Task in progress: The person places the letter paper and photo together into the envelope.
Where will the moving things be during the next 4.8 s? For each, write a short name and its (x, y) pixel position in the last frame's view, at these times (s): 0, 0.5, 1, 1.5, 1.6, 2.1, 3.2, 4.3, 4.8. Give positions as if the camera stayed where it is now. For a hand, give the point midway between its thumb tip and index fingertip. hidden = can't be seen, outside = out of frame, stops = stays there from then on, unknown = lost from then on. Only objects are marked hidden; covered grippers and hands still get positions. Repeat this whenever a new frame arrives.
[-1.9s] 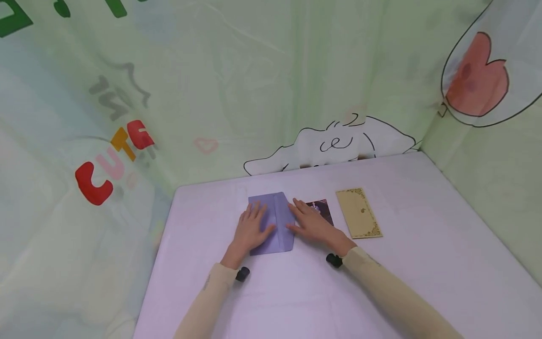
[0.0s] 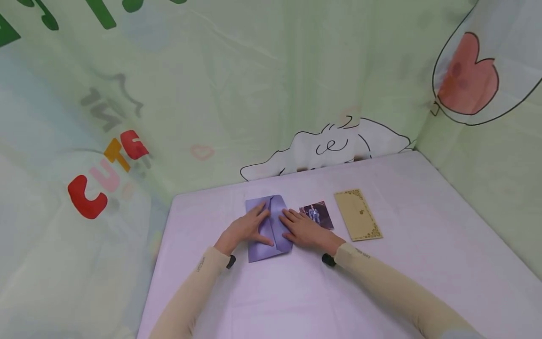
small printed photo: (317, 216) (317, 216) (317, 216) (317, 216) (317, 216) (315, 218) (317, 217) (303, 221) (294, 223)
right hand: (295, 225) (295, 225) (300, 224) (311, 219) (313, 217) (328, 208) (339, 200) (325, 204) (316, 206)

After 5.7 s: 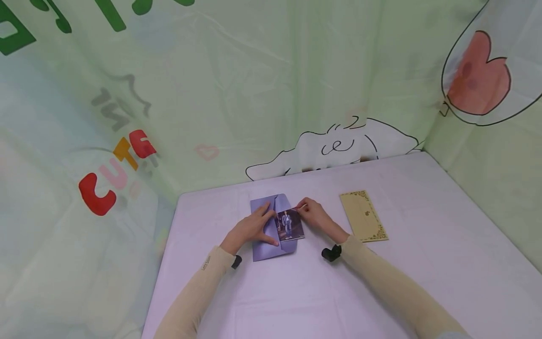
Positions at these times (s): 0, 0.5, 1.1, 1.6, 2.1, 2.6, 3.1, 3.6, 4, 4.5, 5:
small printed photo: (290, 224) (286, 226) (282, 228) (279, 229) hidden hidden hidden hidden hidden hidden hidden
right hand: (311, 208) (304, 211) (295, 212) (291, 213) (289, 214) (295, 214) (332, 210) (370, 204) (378, 206) (379, 208) (385, 207)

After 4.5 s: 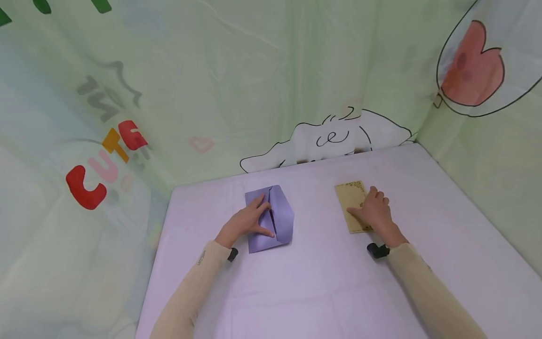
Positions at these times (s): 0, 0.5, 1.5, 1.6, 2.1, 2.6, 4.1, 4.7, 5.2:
tan letter paper with ornate border: (357, 207) (357, 207) (353, 205) (349, 204) (338, 206) (324, 206) (291, 211) (281, 213) (277, 215)
right hand: (373, 200) (378, 198) (375, 193) (372, 193) (360, 193) (344, 193) (312, 198) (301, 202) (294, 203)

